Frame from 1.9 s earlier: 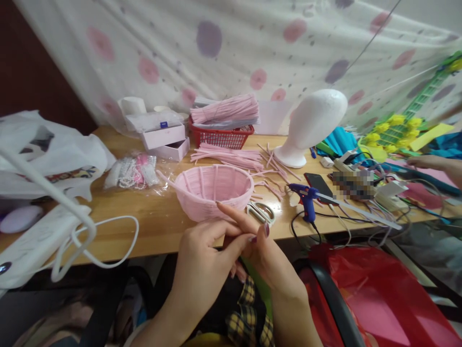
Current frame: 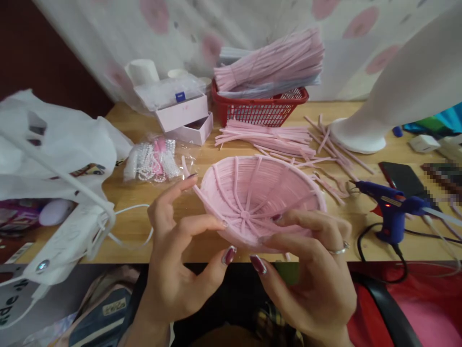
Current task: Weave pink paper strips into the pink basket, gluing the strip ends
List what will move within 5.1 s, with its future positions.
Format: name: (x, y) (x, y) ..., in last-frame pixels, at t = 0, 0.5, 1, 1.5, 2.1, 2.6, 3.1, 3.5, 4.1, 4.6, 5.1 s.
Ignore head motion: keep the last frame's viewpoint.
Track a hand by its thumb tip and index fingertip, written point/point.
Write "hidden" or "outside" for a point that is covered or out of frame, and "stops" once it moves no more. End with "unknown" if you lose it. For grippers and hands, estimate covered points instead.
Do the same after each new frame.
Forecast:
pink woven basket: (260, 202) (261, 209) (263, 209) (263, 209) (264, 213) (267, 214) (262, 200) (255, 195) (255, 182) (248, 190) (241, 198)
long pink strip: (209, 207) (202, 213) (201, 217) (204, 218) (195, 217) (216, 236) hidden hidden hidden (221, 220) hidden
left hand: (218, 236)/(221, 226) (220, 258)/(223, 249) (217, 260)/(223, 255) (218, 263)/(228, 254) (187, 226)/(197, 228) (207, 229)/(216, 229) (227, 222)/(229, 232) (236, 209)/(237, 219) (249, 192)/(251, 194) (271, 215)/(280, 202) (244, 217)/(249, 188)
right hand: (261, 249)/(264, 246) (260, 256)/(259, 265) (262, 259)/(267, 276) (275, 252)/(279, 272) (288, 261)/(294, 277) (292, 259)/(300, 274) (296, 222)/(304, 222) (310, 195)/(312, 182) (297, 220)/(304, 201) (285, 220)/(301, 190) (287, 205)/(296, 174)

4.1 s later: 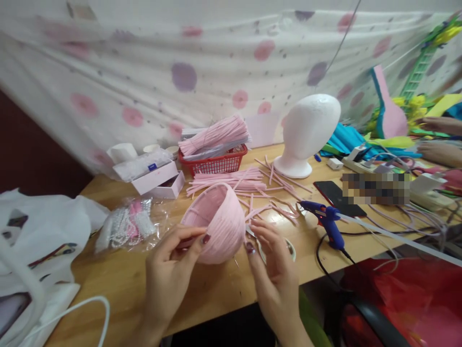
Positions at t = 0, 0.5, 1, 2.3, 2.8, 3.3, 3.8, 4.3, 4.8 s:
pink woven basket: (214, 223) (213, 231) (211, 239) (200, 275) (203, 277) (201, 278) (202, 276) (201, 279) (200, 283)
long pink strip: hidden (188, 266) hidden hidden hidden (178, 266) (180, 263) (176, 273) (177, 267)
left hand: (205, 234)/(207, 235) (229, 249)/(233, 236) (207, 257)/(206, 230) (179, 246)/(181, 239) (182, 257)/(179, 249) (183, 262)/(175, 264) (184, 255)/(177, 261) (189, 263)/(170, 272) (193, 265)/(168, 262)
right hand: (251, 248)/(248, 231) (242, 251)/(248, 221) (246, 236)/(244, 209) (236, 247)/(231, 244) (236, 251)/(236, 250) (233, 255)/(236, 257) (231, 248)/(237, 239) (226, 262)/(235, 250) (230, 253)/(236, 245)

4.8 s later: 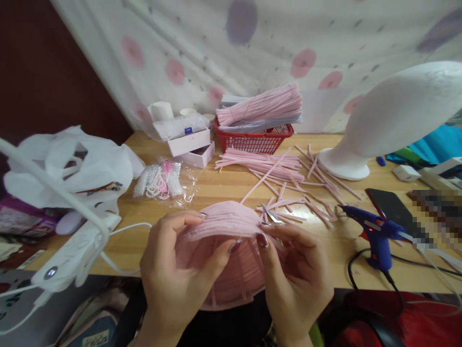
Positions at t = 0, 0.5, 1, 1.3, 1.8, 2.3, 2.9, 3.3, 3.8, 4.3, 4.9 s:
pink woven basket: (227, 254) (221, 247) (222, 240) (223, 238) (243, 229) (248, 227) (248, 226) (245, 227) (244, 228) (240, 229) (230, 230)
left hand: (221, 235)/(199, 224) (176, 193)/(192, 187) (184, 191)/(173, 180) (181, 189)/(169, 182) (218, 204)/(227, 194) (227, 219)/(234, 205) (222, 220)/(232, 210) (218, 221)/(230, 207) (221, 221)/(227, 210) (217, 218)/(223, 211) (191, 204)/(201, 206)
right hand: (260, 236)/(270, 231) (258, 199)/(261, 195) (259, 204)/(262, 187) (264, 205)/(267, 189) (288, 220)/(302, 215) (295, 224)/(305, 225) (296, 225)/(305, 228) (293, 225)/(302, 227) (293, 225)/(300, 225) (292, 226)/(299, 226) (273, 226)/(277, 218)

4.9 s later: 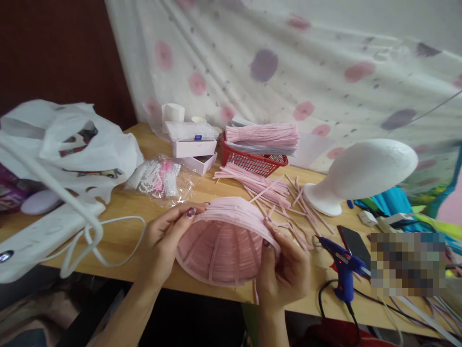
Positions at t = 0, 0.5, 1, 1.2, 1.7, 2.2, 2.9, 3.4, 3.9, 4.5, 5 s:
pink woven basket: (225, 241) (219, 244) (217, 246) (218, 245) (224, 239) (223, 241) (219, 247) (221, 244) (211, 254) (215, 245) (222, 244)
long pink strip: hidden hidden hidden hidden hidden hidden hidden hidden (242, 228) (251, 195) (267, 220)
left hand: (194, 208)/(201, 212) (204, 207)/(200, 204) (209, 207)/(198, 210) (175, 194)/(182, 194) (207, 198)/(202, 184) (227, 197)/(231, 177) (217, 229)/(235, 183) (208, 255)/(227, 192) (220, 259)/(234, 219) (200, 236)/(209, 192) (214, 241)/(220, 186)
right hand: (264, 244)/(270, 236) (255, 239)/(256, 233) (250, 245)/(249, 244) (252, 240)/(252, 237) (264, 212)/(264, 211) (251, 203)/(252, 206) (257, 229)/(252, 231) (263, 227)/(259, 228) (254, 239)/(241, 239) (288, 242)/(302, 239) (307, 273)/(316, 264)

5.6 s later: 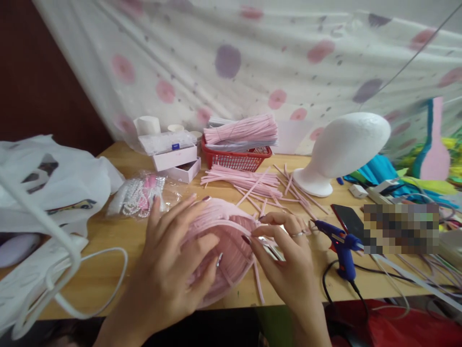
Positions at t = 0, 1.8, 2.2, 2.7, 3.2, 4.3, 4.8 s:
pink woven basket: (215, 251) (206, 249) (206, 249) (206, 249) (206, 250) (211, 247) (222, 242)
blue hot glue gun: (341, 243) (304, 278) (278, 268) (276, 266) (287, 271) (299, 275) (346, 279)
long pink strip: (244, 231) (234, 271) (236, 274) (236, 273) (236, 275) (231, 278) (219, 284)
left hand: (202, 250)/(214, 244) (226, 233)/(219, 242) (231, 236)/(221, 240) (229, 236)/(221, 240) (228, 235)/(220, 240) (233, 228)/(228, 229) (248, 241)/(250, 241)
right hand: (255, 233)/(254, 238) (304, 310)/(289, 288) (253, 264)/(267, 274) (245, 262)/(266, 273) (250, 265)/(275, 276) (262, 263)/(273, 274) (313, 265)/(322, 297)

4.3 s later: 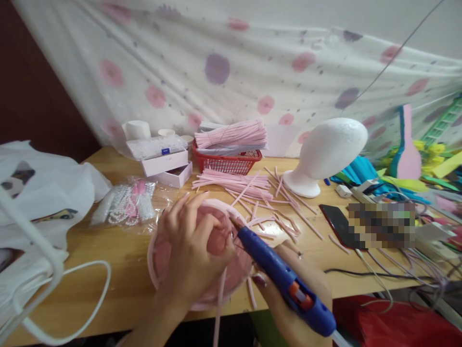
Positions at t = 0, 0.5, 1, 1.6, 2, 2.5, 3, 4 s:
pink woven basket: (201, 254) (213, 248) (213, 246) (213, 245) (213, 243) stops
blue hot glue gun: (285, 278) (329, 280) (323, 272) (328, 286) (330, 296) (326, 293) (328, 305) (334, 242)
long pink strip: (222, 284) (209, 292) (209, 288) (208, 286) (208, 284) (207, 284) (208, 282) (212, 276)
left hand: (224, 233)/(218, 234) (239, 245)/(240, 245) (242, 247)/(240, 246) (242, 242)/(240, 241) (243, 242)/(239, 240) (242, 242)/(239, 240) (241, 242)/(238, 240) (242, 239)/(234, 234)
right hand: (251, 267)/(262, 278) (301, 266)/(310, 298) (294, 262)/(309, 294) (297, 275)/(312, 307) (297, 285)/(315, 317) (297, 281)/(309, 308) (297, 293)/(319, 328) (323, 238)/(326, 254)

